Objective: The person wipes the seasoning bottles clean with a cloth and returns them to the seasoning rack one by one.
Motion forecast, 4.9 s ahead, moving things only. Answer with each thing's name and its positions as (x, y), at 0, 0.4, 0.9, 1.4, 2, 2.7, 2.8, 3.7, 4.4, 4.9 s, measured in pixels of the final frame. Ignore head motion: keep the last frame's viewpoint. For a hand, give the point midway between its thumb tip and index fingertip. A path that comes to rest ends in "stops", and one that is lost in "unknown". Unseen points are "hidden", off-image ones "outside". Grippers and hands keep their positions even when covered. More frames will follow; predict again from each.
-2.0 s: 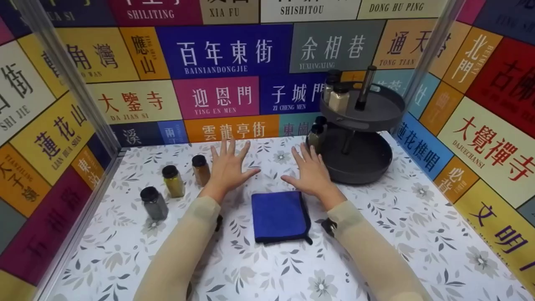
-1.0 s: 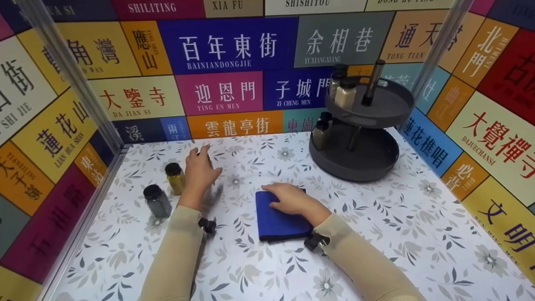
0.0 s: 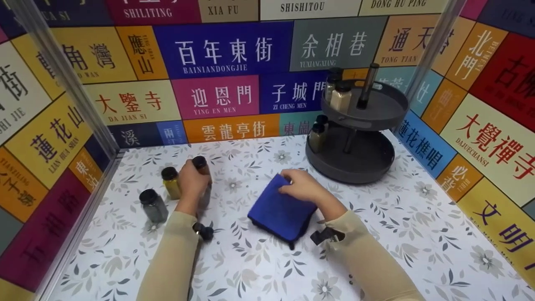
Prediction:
brown seasoning bottle with black cap: (202, 170) (209, 169) (249, 164) (264, 165) (267, 168) (267, 170) (268, 170) (264, 166) (271, 170) (265, 166)
blue cloth: (283, 210) (278, 193) (281, 174) (284, 173) (285, 184) (290, 189) stops
left hand: (208, 167) (217, 166) (257, 160) (271, 165) (276, 167) (275, 167) (276, 167) (273, 163) (277, 166) (274, 163)
right hand: (287, 184) (292, 170) (297, 158) (301, 153) (292, 159) stops

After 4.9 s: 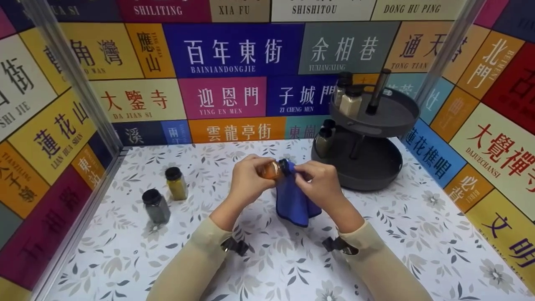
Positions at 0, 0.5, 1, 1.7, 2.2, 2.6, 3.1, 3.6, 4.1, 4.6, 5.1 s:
brown seasoning bottle with black cap: (273, 170) (273, 173) (277, 175) (270, 170) (278, 178) (278, 177) (272, 170) (279, 178) (280, 175) (282, 176) (276, 173)
blue cloth: (294, 197) (296, 200) (293, 197) (294, 201) (298, 199) (296, 199) (299, 202) (300, 200) (296, 183) (294, 182) (287, 188)
right hand: (301, 167) (299, 169) (301, 165) (297, 173) (301, 167) (302, 165) (301, 171) (303, 166) (308, 156) (302, 159) (295, 165)

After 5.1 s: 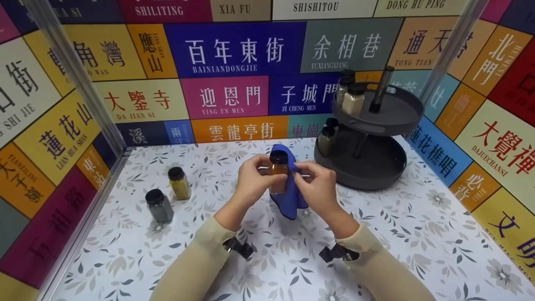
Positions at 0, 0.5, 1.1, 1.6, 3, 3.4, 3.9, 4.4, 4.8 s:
blue cloth: (289, 187) (282, 200) (294, 188) (294, 183) (298, 184) (292, 187) (283, 203) (299, 185) (295, 183)
right hand: (297, 165) (291, 172) (302, 161) (302, 161) (306, 157) (299, 163) (292, 173) (306, 159) (303, 162)

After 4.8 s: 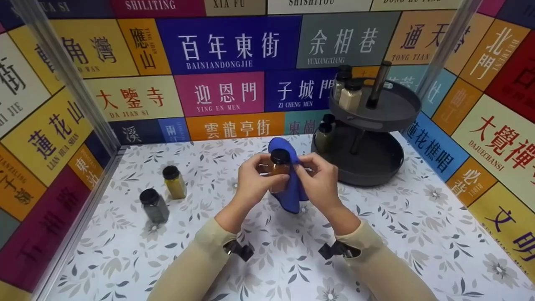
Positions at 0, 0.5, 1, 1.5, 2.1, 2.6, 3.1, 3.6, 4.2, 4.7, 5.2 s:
brown seasoning bottle with black cap: (279, 171) (275, 168) (277, 168) (280, 170) (274, 165) (277, 169) (272, 170) (255, 179) (258, 181) (263, 177) (280, 174)
blue cloth: (292, 181) (282, 201) (287, 195) (292, 163) (280, 199) (289, 196) (295, 171) (302, 177) (298, 180) stops
left hand: (287, 164) (283, 159) (284, 160) (288, 163) (281, 158) (284, 161) (281, 166) (261, 174) (263, 175) (267, 176) (285, 169)
right hand: (299, 159) (295, 174) (299, 170) (305, 161) (295, 173) (298, 165) (313, 152) (316, 149) (311, 154) (309, 155) (306, 155)

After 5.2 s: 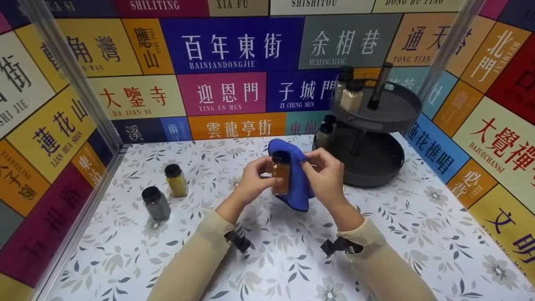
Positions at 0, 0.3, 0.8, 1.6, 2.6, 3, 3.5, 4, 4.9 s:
brown seasoning bottle with black cap: (281, 173) (279, 172) (272, 165) (281, 172) (280, 171) stops
blue cloth: (296, 176) (292, 178) (283, 200) (294, 183) (289, 197) (292, 168) (288, 191) (283, 204) (287, 194)
right hand: (307, 155) (301, 160) (293, 173) (303, 157) (299, 164) (304, 156) (297, 168) stops

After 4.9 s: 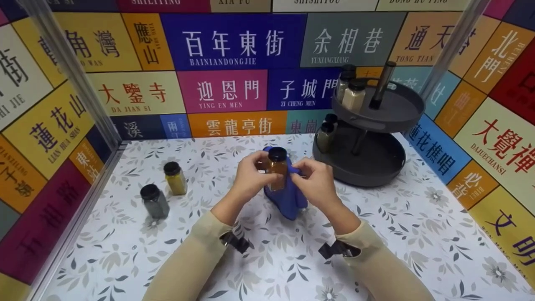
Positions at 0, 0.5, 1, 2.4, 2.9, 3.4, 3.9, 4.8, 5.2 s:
brown seasoning bottle with black cap: (277, 170) (277, 167) (282, 173) (270, 171) (261, 176) (260, 178) (264, 180) (283, 172) (277, 168)
blue cloth: (288, 193) (283, 201) (294, 168) (297, 176) (297, 173) (298, 175) (295, 178) (296, 174) (288, 186)
left hand: (284, 163) (284, 161) (289, 168) (277, 166) (266, 171) (265, 171) (268, 174) (289, 164) (284, 160)
right hand: (296, 167) (294, 169) (302, 158) (315, 149) (319, 152) (318, 152) (315, 154) (306, 152) (296, 162)

